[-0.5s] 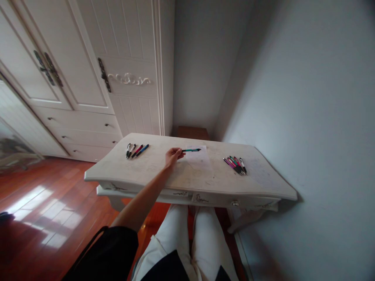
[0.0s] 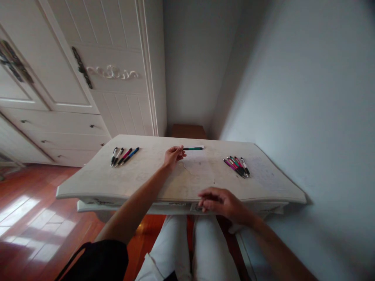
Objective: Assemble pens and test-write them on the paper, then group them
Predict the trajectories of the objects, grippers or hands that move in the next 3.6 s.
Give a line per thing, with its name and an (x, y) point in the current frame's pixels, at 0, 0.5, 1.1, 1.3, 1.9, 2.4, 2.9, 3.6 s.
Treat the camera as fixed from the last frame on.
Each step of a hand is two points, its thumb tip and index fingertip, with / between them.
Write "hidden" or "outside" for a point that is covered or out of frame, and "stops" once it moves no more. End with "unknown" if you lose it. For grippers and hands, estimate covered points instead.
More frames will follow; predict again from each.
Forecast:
green pen with black grip: (192, 149) (192, 145) (193, 147) (194, 147) (194, 148) (194, 151) (202, 147) (200, 150)
left hand: (184, 146)/(181, 151) (189, 151)/(191, 150) (194, 157)/(193, 157) (194, 154)/(193, 159) (190, 149)/(189, 152) (190, 150)/(188, 149) (189, 156)/(190, 154) (188, 158)/(189, 156)
right hand: (206, 204)/(200, 197) (193, 151)/(194, 149) (191, 151)/(197, 139) (192, 150)/(196, 139) (193, 150)/(199, 140) (192, 151)/(197, 141) (199, 143)/(207, 140) (197, 146)/(204, 142)

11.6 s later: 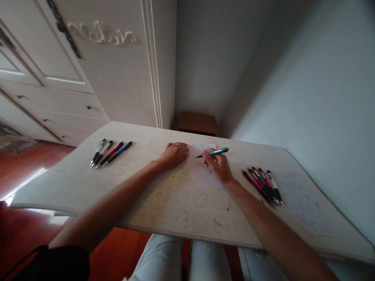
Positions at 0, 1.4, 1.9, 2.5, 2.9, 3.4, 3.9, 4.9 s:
right hand: (203, 154)/(202, 158) (202, 158)/(207, 167) (203, 158)/(208, 168) (204, 159)/(210, 168) (206, 158)/(213, 167) (209, 158)/(214, 167) (204, 161)/(208, 169) (207, 161)/(213, 169)

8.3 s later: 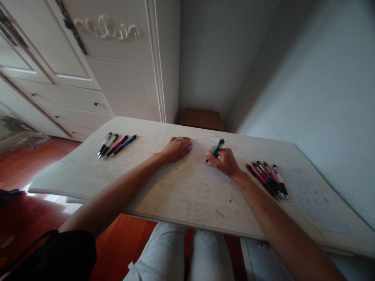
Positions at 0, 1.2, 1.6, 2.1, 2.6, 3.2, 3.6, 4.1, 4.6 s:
green pen with black grip: (215, 151) (213, 153) (214, 154) (215, 153) (216, 151) (217, 151) (218, 150) (226, 143) (227, 141)
right hand: (207, 154)/(212, 162) (203, 156)/(208, 164) (205, 156)/(211, 165) (207, 156)/(214, 165) (209, 155)/(217, 163) (212, 155)/(220, 161) (214, 153)/(222, 160) (220, 144)/(223, 154) (219, 141)/(220, 148)

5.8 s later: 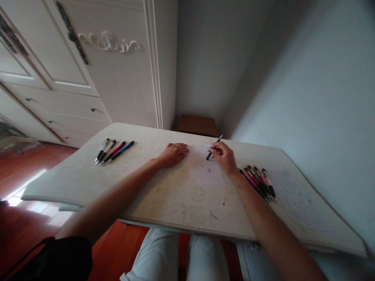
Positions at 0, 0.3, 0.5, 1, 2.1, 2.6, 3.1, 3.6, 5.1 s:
green pen with black grip: (214, 148) (214, 148) (214, 148) (226, 144) (209, 151) (211, 153) (204, 154) (199, 150) (199, 156)
left hand: (186, 154)/(189, 151) (185, 154)/(189, 151) (185, 154)/(189, 151) (187, 157)/(186, 154) (187, 158)/(187, 153) (196, 164)/(196, 154) (193, 156)/(192, 155) (191, 151)/(189, 149) (194, 160)/(195, 159)
right hand: (212, 149)/(211, 149) (212, 149)/(210, 149) (211, 149)/(209, 147) (217, 143)/(215, 148) (212, 146)/(208, 142) (216, 143)/(207, 152) (223, 138)/(205, 151) (215, 143)/(217, 159) (211, 146)/(214, 162)

